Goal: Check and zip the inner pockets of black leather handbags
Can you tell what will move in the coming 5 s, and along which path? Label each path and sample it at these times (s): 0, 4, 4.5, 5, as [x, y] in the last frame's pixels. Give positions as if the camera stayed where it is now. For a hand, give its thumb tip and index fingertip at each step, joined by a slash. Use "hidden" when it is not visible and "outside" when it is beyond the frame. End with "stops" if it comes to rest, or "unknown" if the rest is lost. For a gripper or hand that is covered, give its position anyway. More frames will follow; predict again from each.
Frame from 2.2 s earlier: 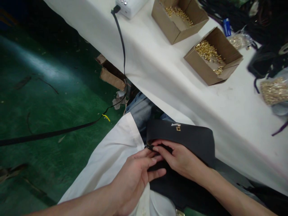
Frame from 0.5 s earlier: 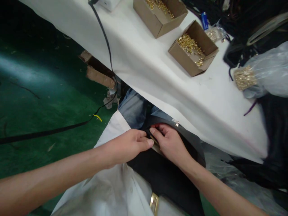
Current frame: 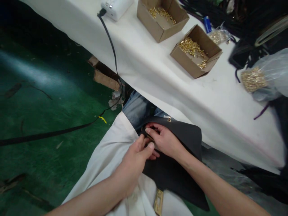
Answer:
black leather handbag with gold clasp: [173, 157] [167, 150] [167, 151] [169, 155]
left hand: [157, 143]/[156, 135] [142, 137]/[146, 141] stops

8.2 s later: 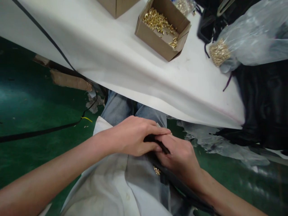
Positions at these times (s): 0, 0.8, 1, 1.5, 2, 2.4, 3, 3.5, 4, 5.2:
black leather handbag with gold clasp: [178, 181] [174, 174] [183, 174] [194, 176] [188, 165] [189, 162] [186, 145] [188, 142] [190, 137] [188, 135]
left hand: [160, 147]/[172, 133] [160, 146]/[164, 134] [168, 158]/[165, 138] [175, 162]/[164, 146] [175, 169]/[163, 147] [160, 158]/[152, 149] [150, 138]/[154, 143] [151, 139]/[156, 141] [151, 138]/[156, 136] [149, 136]/[158, 134]
right hand: [159, 143]/[156, 146] [159, 144]/[158, 147] [165, 145]/[165, 149] [171, 149]/[172, 155] [180, 154]/[176, 158] [168, 150]/[162, 153] [163, 141]/[156, 136] [166, 145]/[159, 144] [168, 141]/[161, 142] [168, 141]/[155, 134]

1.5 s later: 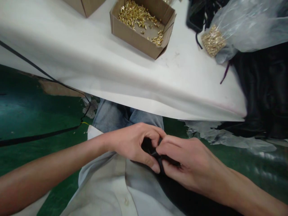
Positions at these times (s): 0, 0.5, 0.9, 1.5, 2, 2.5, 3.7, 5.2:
black leather handbag with gold clasp: [187, 192] [180, 178] [183, 171] [180, 150] [182, 147] [184, 141] [182, 139] [168, 161]
left hand: [165, 176]/[153, 157] [165, 184]/[152, 158] [153, 168]/[145, 157] [143, 144]/[148, 149] [144, 146]/[150, 146] [144, 144]/[149, 141] [142, 142]/[151, 139] [131, 158]/[140, 154]
right hand: [163, 157]/[164, 165] [173, 163]/[167, 170] [161, 157]/[154, 161] [155, 147]/[147, 143] [158, 152]/[151, 151] [160, 149]/[153, 149] [161, 147]/[147, 141] [144, 155]/[140, 160]

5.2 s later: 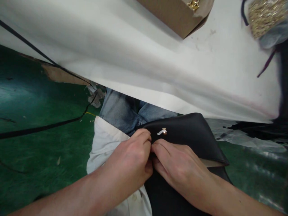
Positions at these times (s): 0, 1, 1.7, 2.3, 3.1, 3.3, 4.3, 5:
black leather handbag with gold clasp: [187, 167] [184, 166] [180, 161] [179, 160] [182, 164] stops
left hand: [143, 157]/[152, 154] [144, 154]/[152, 156] [146, 155]/[152, 159] [142, 155]/[153, 148] [140, 145]/[149, 150] [144, 147]/[148, 150] [141, 152]/[148, 147] [141, 156]/[150, 153]
right hand: [158, 156]/[153, 162] [152, 151]/[148, 157] [161, 152]/[154, 155] [162, 159]/[152, 161] [155, 145]/[151, 152] [153, 141]/[151, 147] [152, 144]/[148, 142] [156, 147]/[151, 144]

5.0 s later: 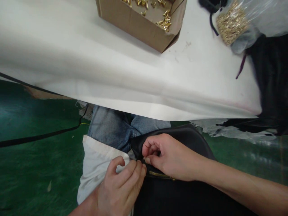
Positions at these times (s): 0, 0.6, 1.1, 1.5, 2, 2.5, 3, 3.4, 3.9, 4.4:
black leather handbag with gold clasp: [180, 180] [183, 178] [192, 187] [192, 182] [193, 183] [195, 194] [192, 212] [193, 211] outside [173, 190]
left hand: [134, 178]/[145, 170] [139, 180]/[146, 171] [147, 184]/[151, 180] [145, 184]/[151, 177] [145, 170]/[152, 168] [146, 171]/[148, 171] [147, 179]/[148, 181] [151, 172]/[150, 179] [149, 169]/[152, 178] [122, 166]/[132, 151]
right hand: [150, 163]/[145, 160] [150, 162]/[145, 161] [153, 165]/[149, 165] [157, 165]/[146, 167] [160, 173]/[154, 170] [160, 177]/[156, 182] outside/[155, 209] [165, 212]/[151, 203] [158, 184]/[150, 186] [136, 162]/[131, 156]

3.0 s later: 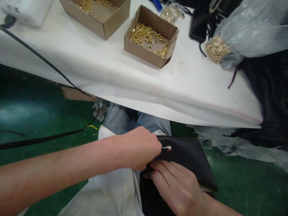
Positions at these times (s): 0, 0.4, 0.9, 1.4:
black leather handbag with gold clasp: [178, 179] [178, 178] [175, 179] [165, 166]
left hand: [147, 159]/[147, 159] [150, 152]/[149, 156] [148, 143]/[149, 149] [128, 143]/[136, 134]
right hand: [161, 181]/[151, 176] [157, 175]/[148, 171] [154, 161]/[148, 162] [138, 144]/[135, 141]

